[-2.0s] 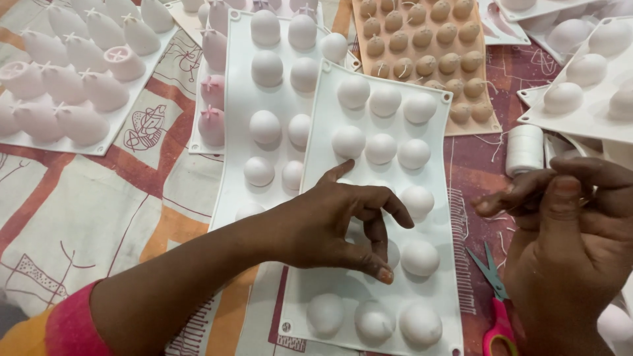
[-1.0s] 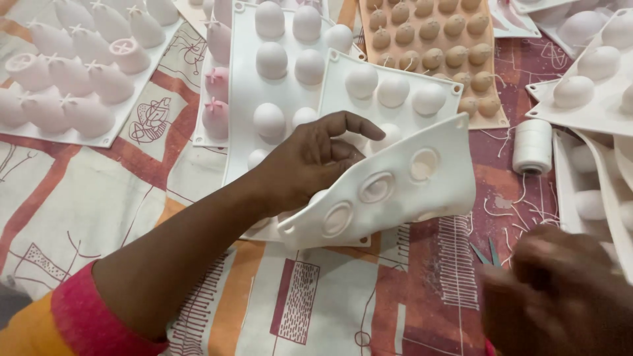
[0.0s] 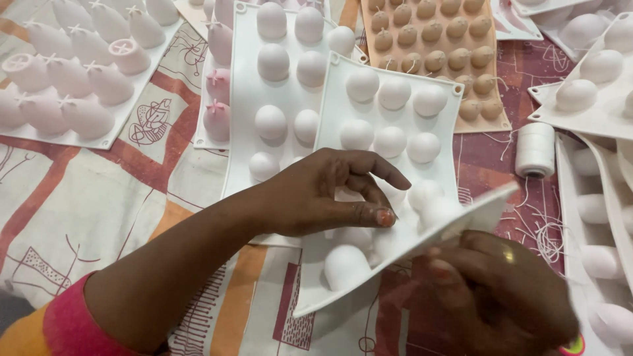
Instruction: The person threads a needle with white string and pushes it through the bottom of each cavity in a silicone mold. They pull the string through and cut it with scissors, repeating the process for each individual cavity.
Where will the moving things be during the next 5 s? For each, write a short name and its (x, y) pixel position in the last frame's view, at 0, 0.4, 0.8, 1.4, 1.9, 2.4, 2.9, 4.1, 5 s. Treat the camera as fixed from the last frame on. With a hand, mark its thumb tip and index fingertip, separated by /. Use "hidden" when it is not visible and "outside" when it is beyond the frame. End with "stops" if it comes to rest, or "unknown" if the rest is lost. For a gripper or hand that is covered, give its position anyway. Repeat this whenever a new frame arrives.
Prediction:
white silicone mold with fifteen round cavities: (388, 198) (386, 202) (387, 202) (388, 180) (373, 174) (372, 164) (380, 161) stops
spool of white string: (535, 150) (535, 150) (535, 150) (535, 150) (535, 150) (535, 150) (545, 134) (541, 154) (541, 154)
left hand: (387, 216)/(402, 189) (397, 226)/(400, 195) (361, 169)/(366, 148) (344, 126)/(352, 128) (382, 197)/(388, 193) (384, 253)/(391, 238) (384, 253)/(393, 239) (386, 253)/(398, 236) (389, 252)/(400, 240)
right hand: (434, 260)/(439, 251) (554, 177)/(551, 182) (420, 227)/(447, 202) (440, 199)/(452, 152) (574, 165)/(578, 158) (531, 179)/(536, 165) (515, 159)/(508, 154) (492, 211)/(496, 202) (632, 90)/outside

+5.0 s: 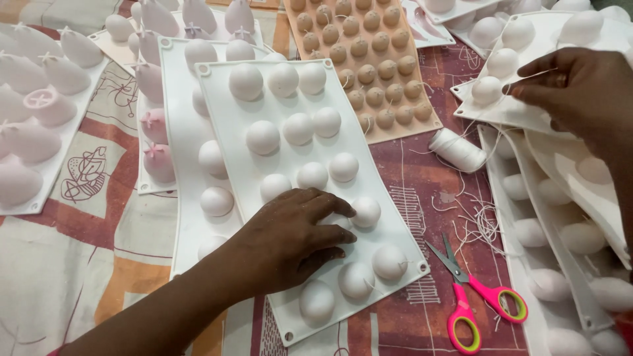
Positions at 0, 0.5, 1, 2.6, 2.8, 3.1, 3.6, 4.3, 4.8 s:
long metal needle: hidden hidden hidden hidden hidden hidden hidden (433, 197) (443, 216)
short piece of white string: hidden hidden hidden hidden hidden (392, 278) (375, 263) (348, 240) (351, 233)
left hand: (342, 260)/(350, 247) (343, 261)/(351, 247) (342, 262)/(350, 246) (331, 230)/(349, 218) (337, 228)/(347, 213) (347, 240)/(353, 224) (368, 266)/(370, 219) (343, 231)/(342, 215) (341, 241)/(356, 223)
right hand: (522, 86)/(529, 77) (542, 155)/(538, 142) (520, 145)/(510, 141) unknown

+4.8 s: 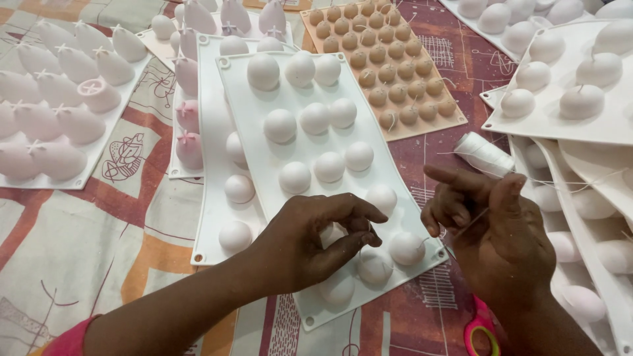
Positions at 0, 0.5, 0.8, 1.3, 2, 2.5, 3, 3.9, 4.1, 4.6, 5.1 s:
long metal needle: (469, 224) (457, 242) (432, 202) (434, 225) (433, 225) (434, 232) (470, 204) (369, 236) (378, 241) (362, 239) (356, 261)
short piece of white string: (373, 235) (365, 245) (363, 246) (360, 237) (363, 239) (363, 241) (360, 229) (376, 233) (379, 234) (385, 231) (377, 238)
left hand: (362, 242)/(379, 226) (369, 247)/(360, 228) (366, 241)/(364, 228) (358, 228)/(359, 204) (362, 232)/(363, 207) (363, 230)/(364, 208) (358, 224)/(364, 215) (345, 199)/(372, 201) (361, 217)/(393, 218) (339, 200)/(364, 207) (367, 242)/(374, 230)
right hand: (523, 175)/(437, 181) (512, 204)/(435, 195) (460, 216)/(434, 194) (425, 230)/(413, 222) (427, 229)/(416, 221) (423, 236)/(414, 224) (444, 205)/(436, 187) (405, 233)/(401, 201) (400, 240)/(394, 195) (398, 247)/(396, 235) (387, 255)/(386, 234)

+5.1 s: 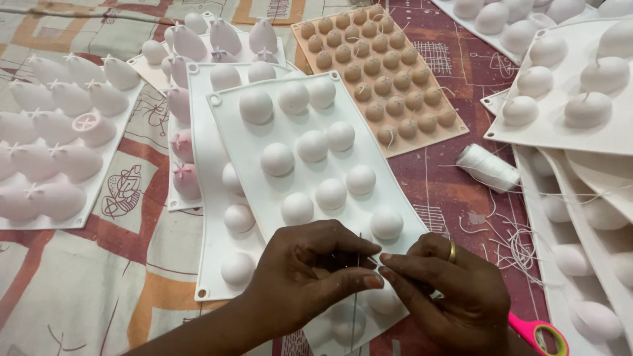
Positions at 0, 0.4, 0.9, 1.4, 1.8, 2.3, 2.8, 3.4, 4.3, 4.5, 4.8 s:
long metal needle: (356, 289) (357, 293) (359, 298) (361, 295) (362, 294) (362, 294) (363, 294) (365, 295) (366, 297) (368, 297) (394, 265)
short piece of white string: (377, 262) (383, 260) (391, 258) (389, 258) (385, 257) (384, 257) (385, 257) (382, 256) (380, 260) (384, 263) (390, 268)
left hand: (366, 269)/(373, 253) (370, 268)/(364, 278) (369, 281)/(378, 265) (371, 284)/(368, 265) (370, 285)/(368, 266) (372, 288)/(368, 266) (374, 288)/(370, 268) (373, 288)/(370, 269) (374, 291)/(370, 269) (377, 294)/(369, 268) (375, 315)/(367, 270)
right hand: (389, 278)/(387, 257) (385, 280)/(382, 255) (401, 267)/(405, 255) (396, 268)/(402, 258) (394, 266)/(398, 257) (390, 267)/(395, 258) (392, 269)/(395, 261) (388, 269)/(389, 246) (398, 272)/(392, 252) (383, 279)/(377, 253) (420, 238)/(415, 243)

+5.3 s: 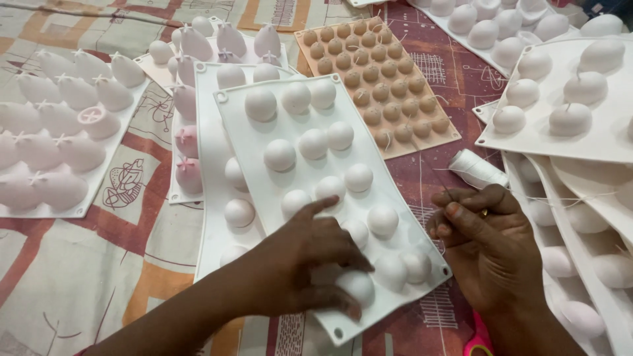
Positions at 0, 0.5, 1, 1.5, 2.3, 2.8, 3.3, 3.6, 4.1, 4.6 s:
white silicone mold with fifteen round cavities: (331, 201) (330, 181) (333, 184) (329, 185) (330, 188) (330, 186) (334, 196) stops
long metal needle: (448, 193) (398, 244) (357, 242) (364, 246) (345, 218) (333, 198) (381, 223) (413, 239) (434, 237) (454, 231)
short piece of white string: (392, 268) (402, 277) (362, 280) hidden hidden (362, 245) (370, 255) (376, 261) (385, 271) (401, 276)
left hand: (346, 314)/(362, 271) (311, 189)/(308, 152) (331, 214)/(326, 168) (336, 224)/(327, 169) (362, 259)/(355, 211) (330, 213)/(342, 195) (366, 291)/(361, 181) (371, 293)/(372, 189) (373, 296)/(387, 228) (374, 301)/(376, 278)
right hand: (460, 209)/(473, 201) (420, 257)/(417, 238) (378, 270)/(369, 252) (380, 270)/(371, 264) (380, 268)/(368, 247) (430, 238)/(427, 221) (375, 272)/(373, 262) (418, 232)/(411, 237) (458, 221)/(448, 221) (479, 207)/(462, 210)

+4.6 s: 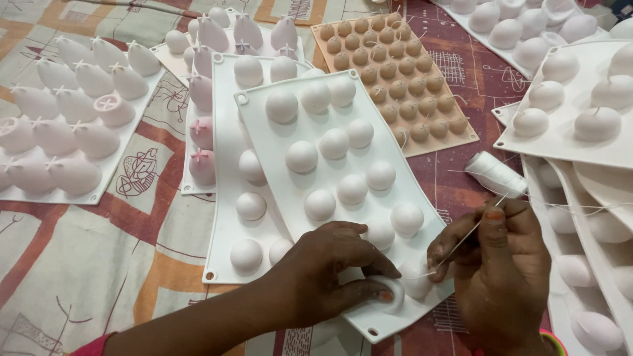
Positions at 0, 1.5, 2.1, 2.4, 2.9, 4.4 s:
white silicone mold with fifteen round cavities: (351, 198) (342, 186) (344, 185) (354, 196) stops
long metal needle: (470, 233) hidden hidden (500, 255) (420, 265) (356, 265)
short piece of white string: (415, 277) (364, 206) (370, 254) (382, 314) stops
left hand: (386, 301)/(389, 277) (352, 221)/(362, 208) (358, 227)/(367, 215) (380, 259)/(388, 250) (393, 306)/(412, 302) (382, 261)/(381, 241)
right hand: (498, 210)/(479, 212) (379, 261)/(381, 257) (384, 288)/(394, 276) (552, 250)/(490, 218) (428, 247)/(373, 246) (394, 254)/(394, 244)

